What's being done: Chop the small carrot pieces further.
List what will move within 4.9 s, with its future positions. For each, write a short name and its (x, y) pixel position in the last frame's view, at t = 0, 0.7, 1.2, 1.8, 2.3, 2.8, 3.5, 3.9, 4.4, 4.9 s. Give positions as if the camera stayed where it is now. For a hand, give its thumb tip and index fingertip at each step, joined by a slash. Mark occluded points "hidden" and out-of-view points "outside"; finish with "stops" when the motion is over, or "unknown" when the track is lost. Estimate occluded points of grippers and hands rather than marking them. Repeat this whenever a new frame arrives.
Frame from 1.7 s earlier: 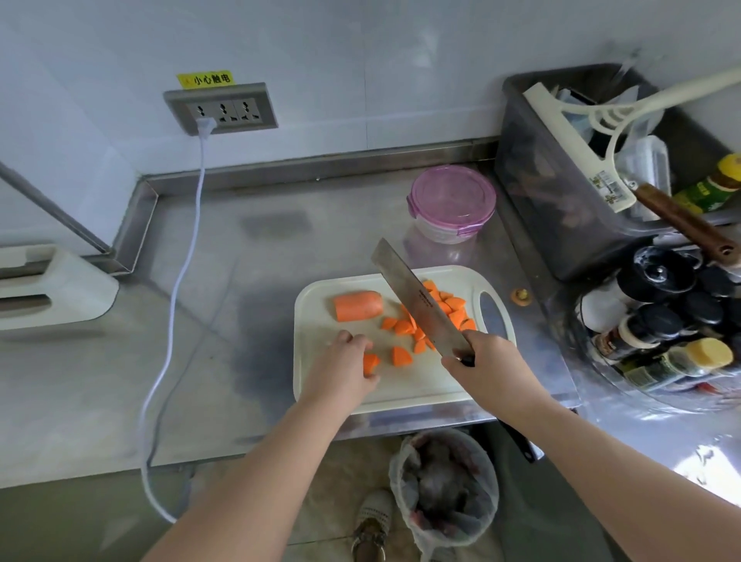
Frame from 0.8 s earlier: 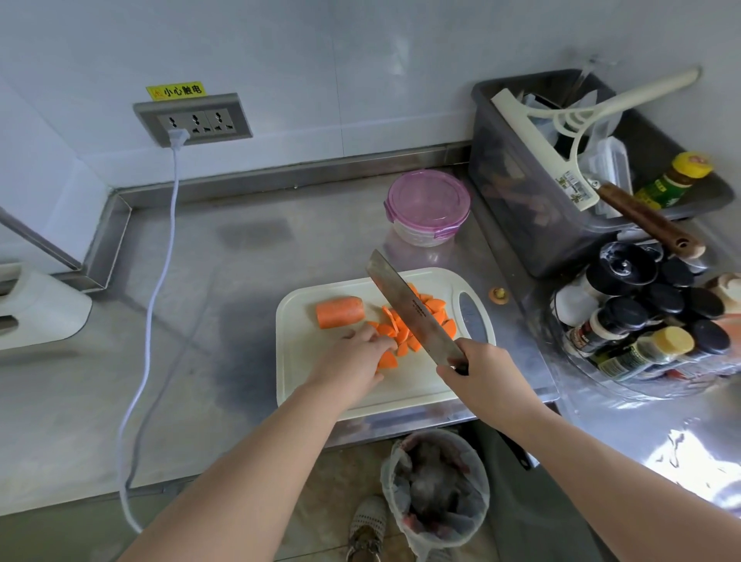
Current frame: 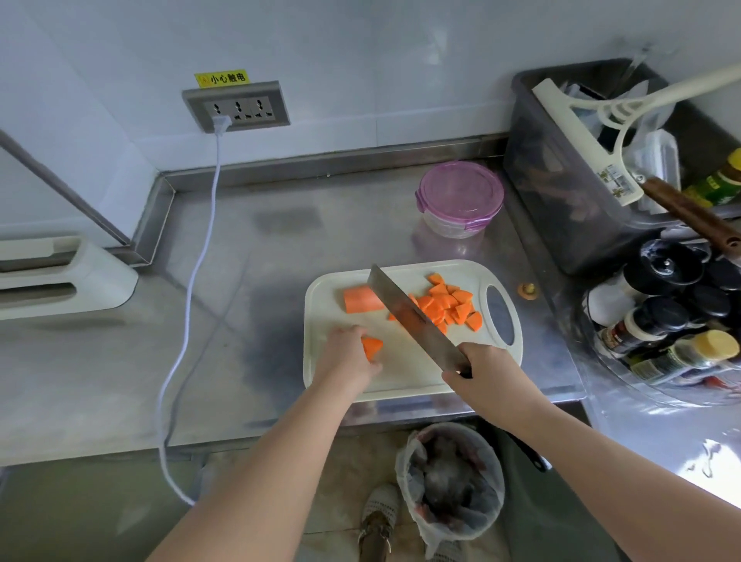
kitchen knife with black handle: (441, 349) (436, 386) (433, 384) (436, 379) (458, 351) (435, 377) (428, 373) (418, 374) stops
bunch of small carrot pieces: (372, 346) (384, 356) stops
left hand: (377, 356)/(366, 325) (391, 361)/(390, 363) (386, 347)/(382, 345) (386, 339)/(384, 341) (346, 335)/(349, 333) (392, 353)/(391, 349) (388, 343)/(381, 336) (388, 347)/(387, 344) (392, 348)/(388, 343) (385, 348)/(387, 354)
right hand: (450, 366)/(465, 377) (443, 399)/(447, 407) (439, 396)/(444, 407) (444, 394)/(450, 407) (466, 370)/(480, 387) (448, 393)/(456, 410) (440, 387)/(443, 400) (443, 408)/(432, 389) (435, 400)/(430, 387) (443, 406)/(430, 379)

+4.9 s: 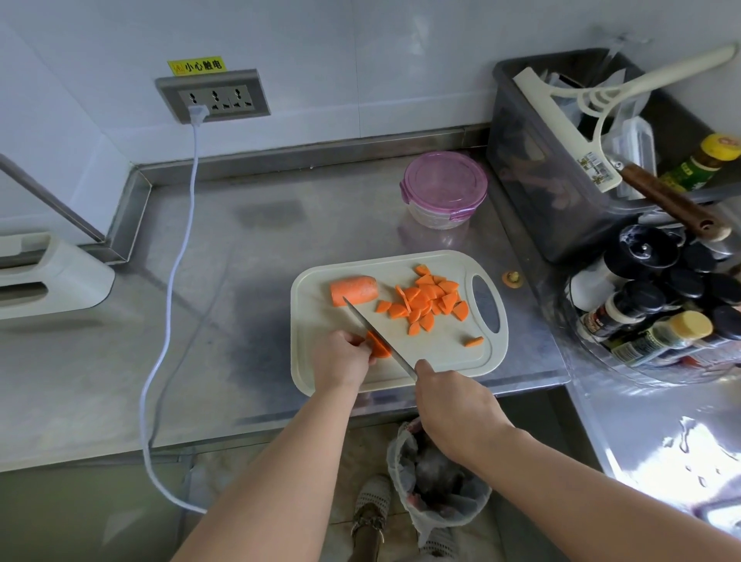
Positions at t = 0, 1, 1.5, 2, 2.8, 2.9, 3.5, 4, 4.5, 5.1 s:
left hand: (372, 339)/(374, 344) (372, 339)/(370, 340) (342, 289)/(353, 292) (392, 329)/(388, 336) (358, 336)/(361, 335) (366, 340)/(367, 341) (375, 340)/(375, 341) (373, 343)/(373, 341) (370, 342)/(371, 341) (355, 340)/(364, 341)
right hand: (431, 394)/(418, 368) (431, 389)/(420, 370) (429, 390)/(419, 366) (429, 392)/(420, 367) (419, 382)/(412, 379) (421, 383)/(415, 380) (421, 395)/(412, 365) (418, 391)/(407, 371) (419, 393)/(409, 371) (423, 387)/(412, 367)

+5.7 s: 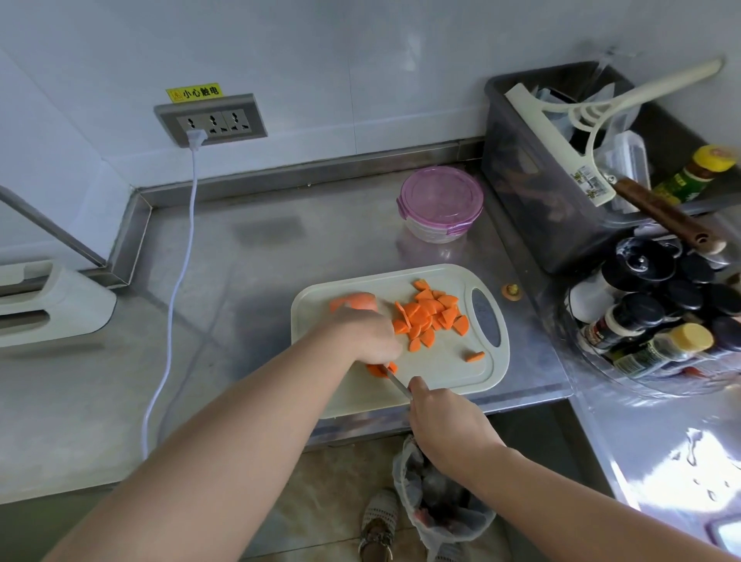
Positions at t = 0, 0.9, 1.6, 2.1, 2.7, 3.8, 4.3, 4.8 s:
kitchen knife with black handle: (398, 385) (434, 359) (437, 370) (441, 385) (435, 386) (427, 384) (430, 374) (421, 377)
left hand: (388, 348)/(377, 361) (372, 369)/(393, 343) (379, 368)/(395, 348) (379, 366)/(383, 347) (381, 370)/(388, 341) (379, 365)/(366, 334) (379, 351)/(377, 343) (380, 362)/(372, 336)
right hand: (426, 410)/(413, 383) (452, 379)/(451, 380) (453, 387)/(453, 395) (460, 402)/(461, 411) (452, 403)/(452, 411) (445, 399)/(442, 407) (449, 390)/(450, 400) (441, 399)/(440, 401)

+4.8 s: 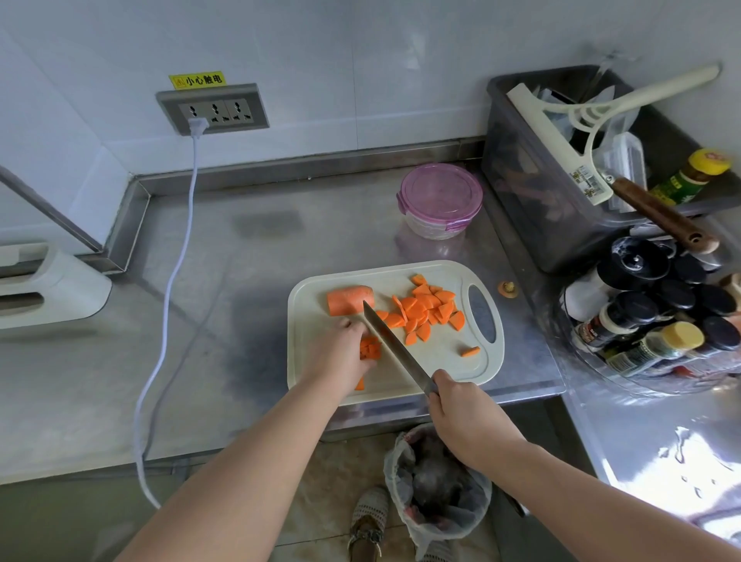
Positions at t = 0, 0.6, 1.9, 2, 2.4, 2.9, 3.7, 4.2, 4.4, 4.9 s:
kitchen knife with black handle: (416, 370) (412, 368) (409, 369) (409, 369) (412, 367) (408, 372) (401, 364) (405, 366) (411, 363) (403, 370)
left hand: (375, 355)/(368, 328) (369, 358)/(359, 335) (375, 348)/(371, 335) (377, 351)/(370, 335) (373, 350)/(361, 333) (374, 351)/(363, 331) (370, 349)/(357, 327) (375, 350)/(370, 336) (372, 374)/(372, 366) (373, 347)/(357, 323)
right hand: (435, 392)/(434, 394) (423, 387)/(423, 387) (425, 392)/(423, 388) (428, 397)/(424, 389) (433, 392)/(428, 388) (424, 405)/(422, 391) (420, 391)/(417, 389) (422, 393)/(420, 391) (425, 383)/(427, 385) (420, 393)/(417, 395)

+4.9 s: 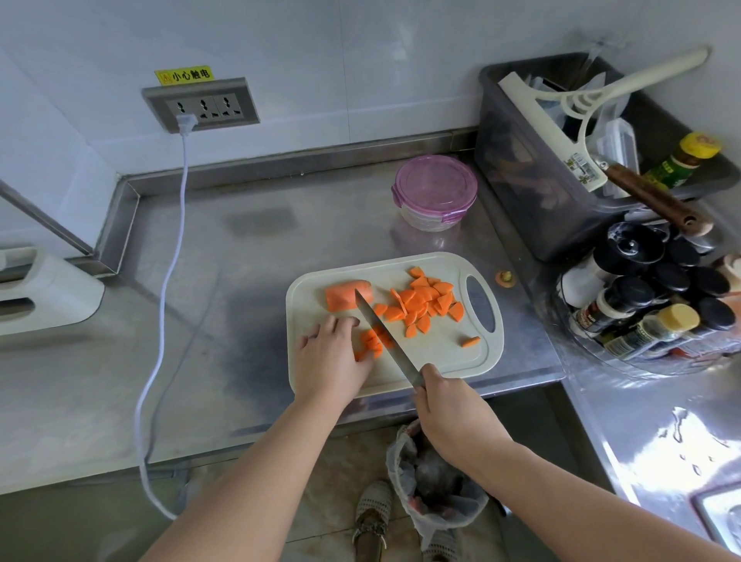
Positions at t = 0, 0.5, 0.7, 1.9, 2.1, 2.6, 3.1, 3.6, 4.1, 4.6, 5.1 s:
bunch of small carrot pieces: (370, 343) (368, 345) (369, 346) (358, 359) (358, 359) (359, 359) (355, 361) (357, 353) stops
left hand: (373, 341)/(357, 318) (370, 344)/(359, 328) (370, 343)/(361, 330) (355, 337)/(356, 342) (350, 343)/(357, 334) (357, 350)/(348, 350) (362, 369)/(356, 333) (360, 362)/(355, 332) (355, 359)/(351, 342) (357, 359)/(347, 335) (353, 362)/(350, 350)
right hand: (422, 385)/(419, 387) (414, 394)/(408, 383) (413, 405)/(407, 377) (421, 384)/(418, 385) (422, 388)/(420, 386) (422, 386)/(420, 383) (423, 389)/(418, 380) (421, 384)/(417, 381) (413, 396)/(407, 394) (409, 392)/(406, 394) (411, 390)/(406, 391)

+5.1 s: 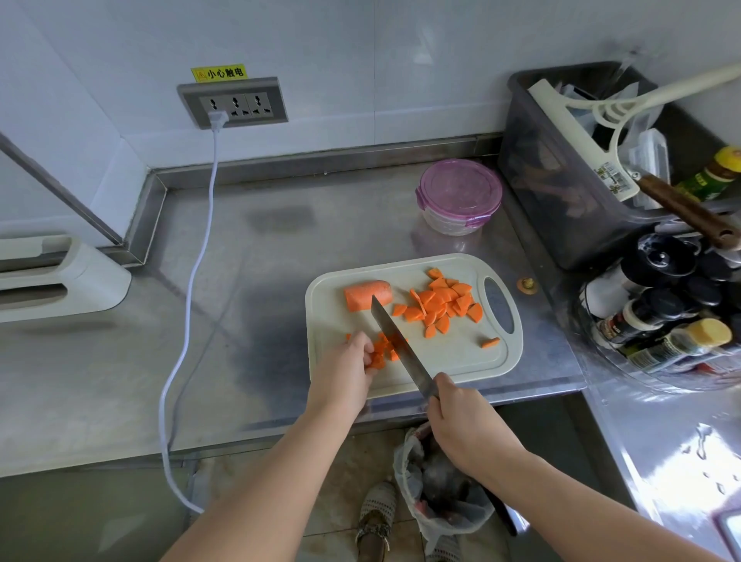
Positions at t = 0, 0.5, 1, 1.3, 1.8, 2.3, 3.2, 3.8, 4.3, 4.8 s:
kitchen knife with black handle: (417, 371) (418, 370) (422, 370) (418, 369) (411, 379) (408, 380) (409, 370) (431, 351) (435, 353) (443, 347)
left hand: (373, 361)/(371, 349) (379, 358)/(366, 330) (388, 354)/(374, 340) (386, 345)/(374, 341) (371, 349)/(367, 338) (368, 305)/(371, 291) (383, 356)/(376, 337) (387, 364)/(378, 353) (389, 361)/(390, 327) (359, 359)/(356, 353)
right hand: (431, 392)/(426, 393) (434, 395)/(430, 392) (434, 392)/(431, 393) (430, 388)/(430, 394) (433, 405)/(428, 389) (435, 416)/(429, 373) (433, 396)/(425, 387) (448, 366)/(451, 379) (450, 370)/(451, 379) (462, 363)/(466, 375)

